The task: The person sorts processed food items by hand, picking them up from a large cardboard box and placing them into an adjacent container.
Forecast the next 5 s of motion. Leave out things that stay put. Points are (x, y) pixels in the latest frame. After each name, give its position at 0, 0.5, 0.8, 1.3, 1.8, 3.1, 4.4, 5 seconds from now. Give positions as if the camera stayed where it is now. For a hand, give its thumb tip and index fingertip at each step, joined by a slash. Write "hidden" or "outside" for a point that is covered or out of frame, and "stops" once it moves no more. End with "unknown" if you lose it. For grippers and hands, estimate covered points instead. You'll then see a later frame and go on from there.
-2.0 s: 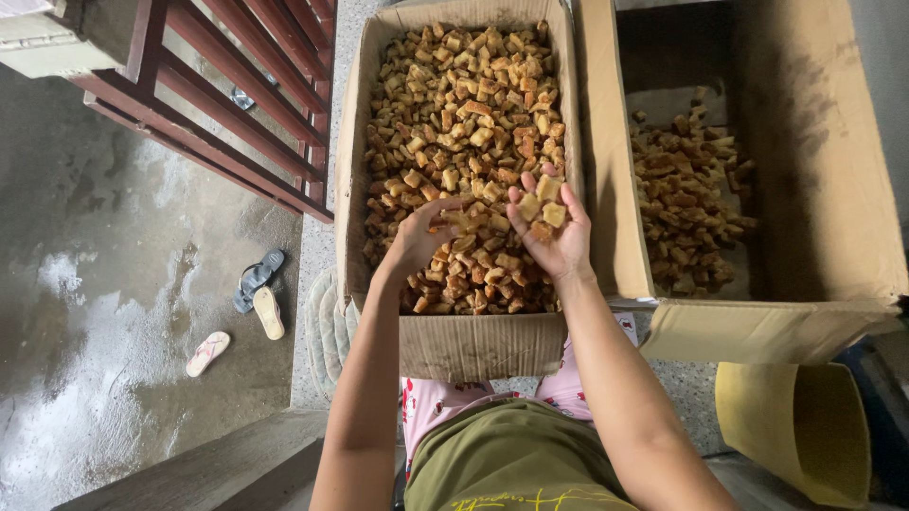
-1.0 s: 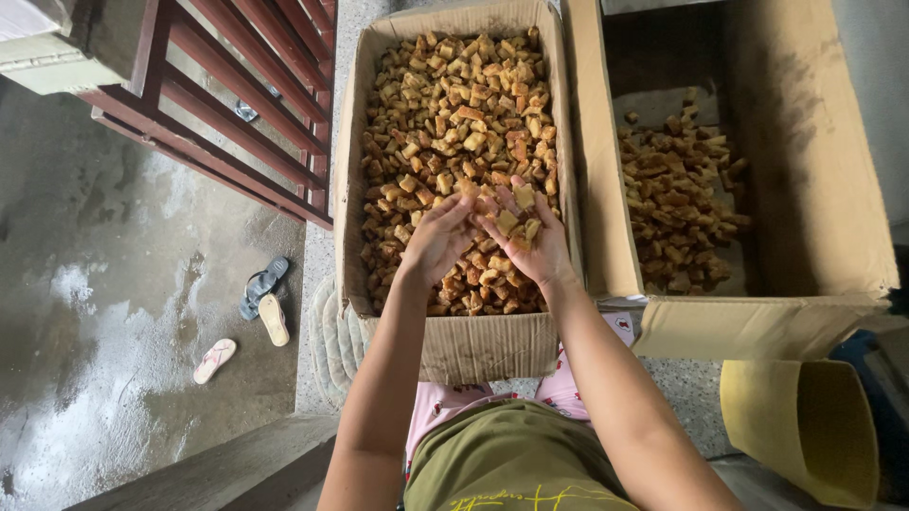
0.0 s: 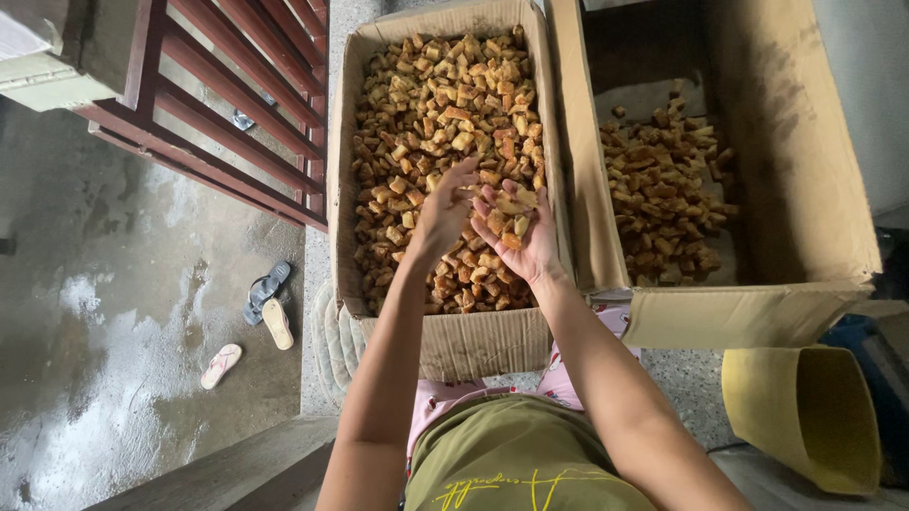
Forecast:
handful of toasted bread cubes: (510, 216) (511, 214) (592, 170) hidden hidden hidden hidden hidden
left hand: (464, 204)/(478, 157) (457, 200)/(459, 163) (427, 211)/(433, 200) (430, 218)/(437, 205) (452, 254)/(452, 211) (442, 203)/(446, 195) (439, 204)/(439, 205) (413, 194)/(442, 193)
right hand: (543, 189)/(507, 184) (541, 189)/(506, 183) (649, 135)/(597, 137) (769, 98)/(756, 126) (545, 183)/(530, 180) (547, 186)/(514, 181) (521, 210)/(507, 180) (547, 190)/(503, 185)

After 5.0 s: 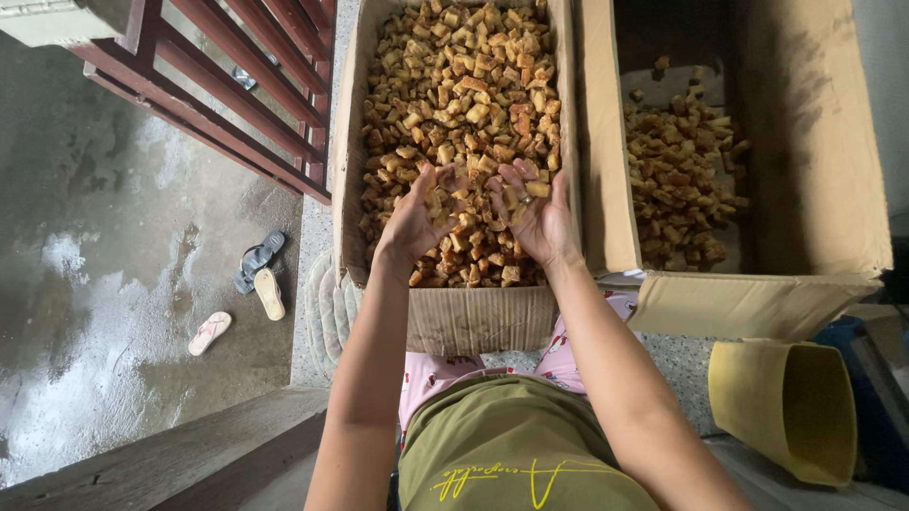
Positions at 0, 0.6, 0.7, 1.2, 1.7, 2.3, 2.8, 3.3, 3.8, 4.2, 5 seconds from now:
left hand: (424, 167)/(453, 169) (529, 205)/(532, 171) (515, 189)/(522, 170) (511, 159)/(521, 151) (506, 172)/(510, 143) (464, 190)/(453, 144) (522, 191)/(531, 156) (472, 214)/(458, 186) (431, 196)/(433, 185) (516, 180)/(525, 168) (455, 202)/(463, 177)
right hand: (562, 171)/(518, 164) (558, 170)/(513, 163) (559, 172)/(515, 165) (553, 175)/(503, 168) (551, 172)/(508, 170) (550, 173)/(515, 160) (554, 173)/(513, 175) (571, 172)/(539, 171) (561, 171)/(525, 157) (549, 176)/(506, 170) (561, 171)/(529, 175)

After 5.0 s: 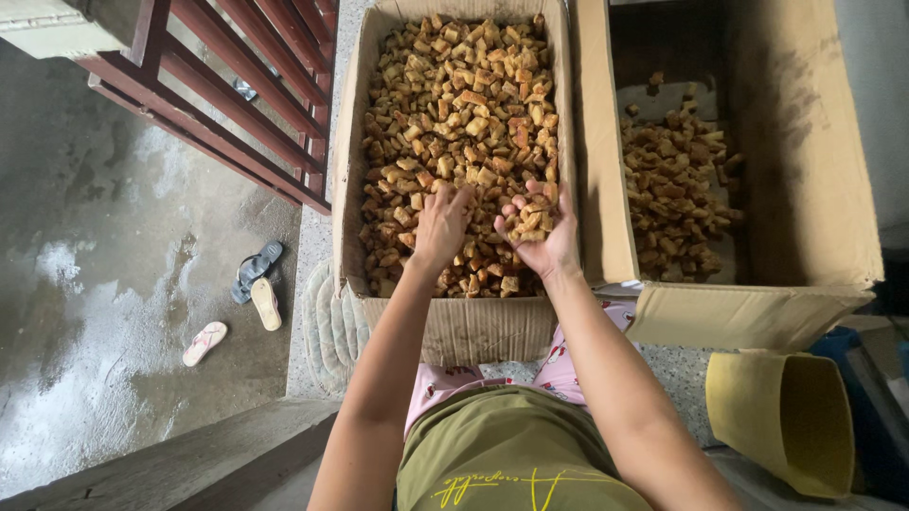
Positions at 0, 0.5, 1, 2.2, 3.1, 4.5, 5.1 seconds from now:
handful of toasted bread cubes: (533, 217) (575, 188) hidden hidden hidden hidden hidden
left hand: (459, 212)/(467, 188) (460, 220)/(457, 213) (463, 222)/(461, 217) (496, 251)/(492, 204) (509, 190)/(528, 144) (457, 211)/(460, 206) (501, 193)/(528, 173)
right hand: (564, 183)/(532, 187) (610, 140)/(586, 154) (734, 109)/(800, 90) (555, 187)/(538, 175) (553, 183)/(507, 178) (548, 184)/(526, 174) (554, 180)/(508, 182)

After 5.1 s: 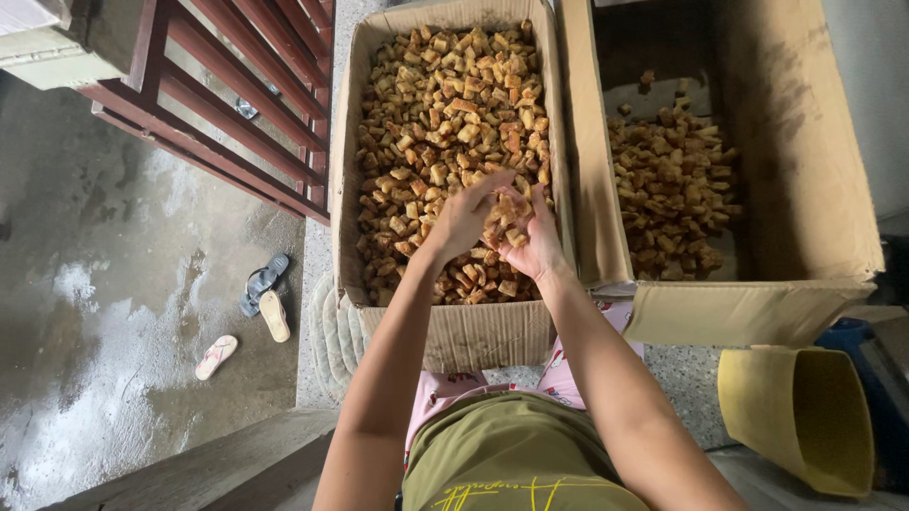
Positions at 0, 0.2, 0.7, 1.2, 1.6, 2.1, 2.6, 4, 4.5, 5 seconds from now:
handful of toasted bread cubes: (508, 219) (514, 214) (527, 211) (515, 219) (523, 221) (522, 217) (522, 216) (514, 215) (514, 212) (514, 222)
left hand: (490, 197)/(515, 175) (457, 188)/(477, 165) (486, 225)/(487, 209) (491, 220)/(507, 192) (490, 239)/(484, 213) (479, 249)/(478, 221) (482, 208)/(493, 194) (446, 211)/(437, 193) (445, 197)/(460, 182) (512, 202)/(523, 171)
right hand: (543, 181)/(498, 185) (547, 182)/(508, 182) (550, 184)/(529, 176) (536, 188)/(501, 192) (546, 188)/(520, 190) (559, 188)/(518, 184) (548, 190)/(523, 180) (542, 183)/(519, 180) (542, 183)/(512, 177) (539, 186)/(505, 189)

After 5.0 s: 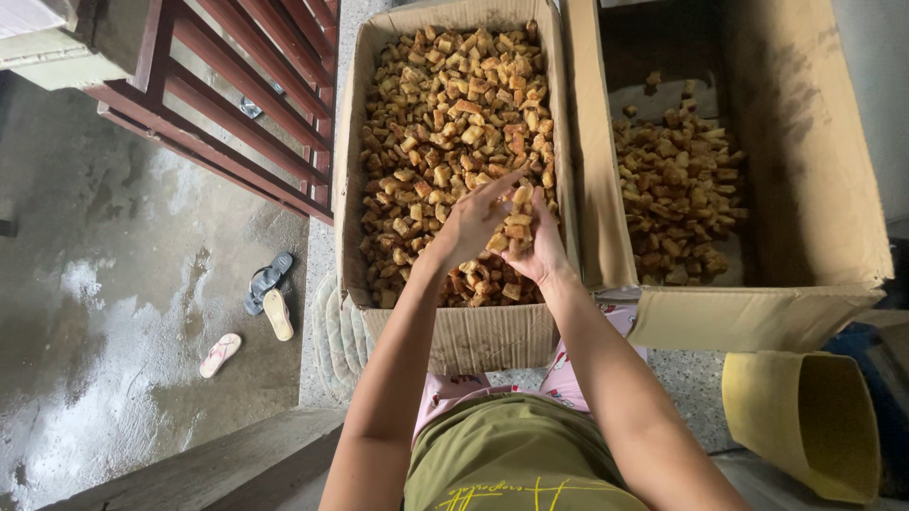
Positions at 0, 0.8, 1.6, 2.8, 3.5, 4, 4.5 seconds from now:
handful of toasted bread cubes: (516, 224) (535, 211) (526, 215) (519, 215) (702, 107) hidden hidden
left hand: (514, 205)/(526, 173) (457, 223)/(459, 197) (455, 200)/(457, 202) (498, 263)/(478, 232) (487, 243)/(471, 229) (500, 263)/(470, 232) (487, 255)/(461, 238)
right hand: (541, 188)/(507, 191) (561, 185)/(535, 174) (557, 183)/(527, 174) (540, 179)/(512, 185) (780, 76)/(744, 93) (562, 163)/(559, 158) (539, 194)/(518, 189)

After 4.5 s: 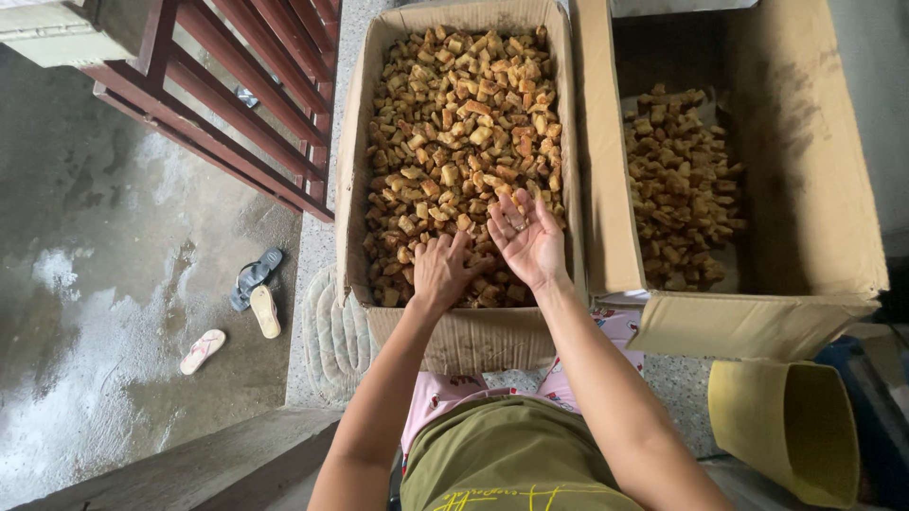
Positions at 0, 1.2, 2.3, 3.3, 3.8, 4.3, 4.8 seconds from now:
left hand: (488, 259)/(462, 241) (480, 193)/(484, 178) (468, 202)/(467, 191) (501, 209)/(522, 164) (496, 237)/(492, 206) (492, 240)/(499, 214) (497, 225)/(509, 191)
right hand: (542, 200)/(522, 194) (545, 193)/(502, 190) (549, 196)/(517, 184) (542, 194)/(506, 190) (540, 189)/(512, 182) (543, 193)/(509, 187) (548, 191)/(509, 193)

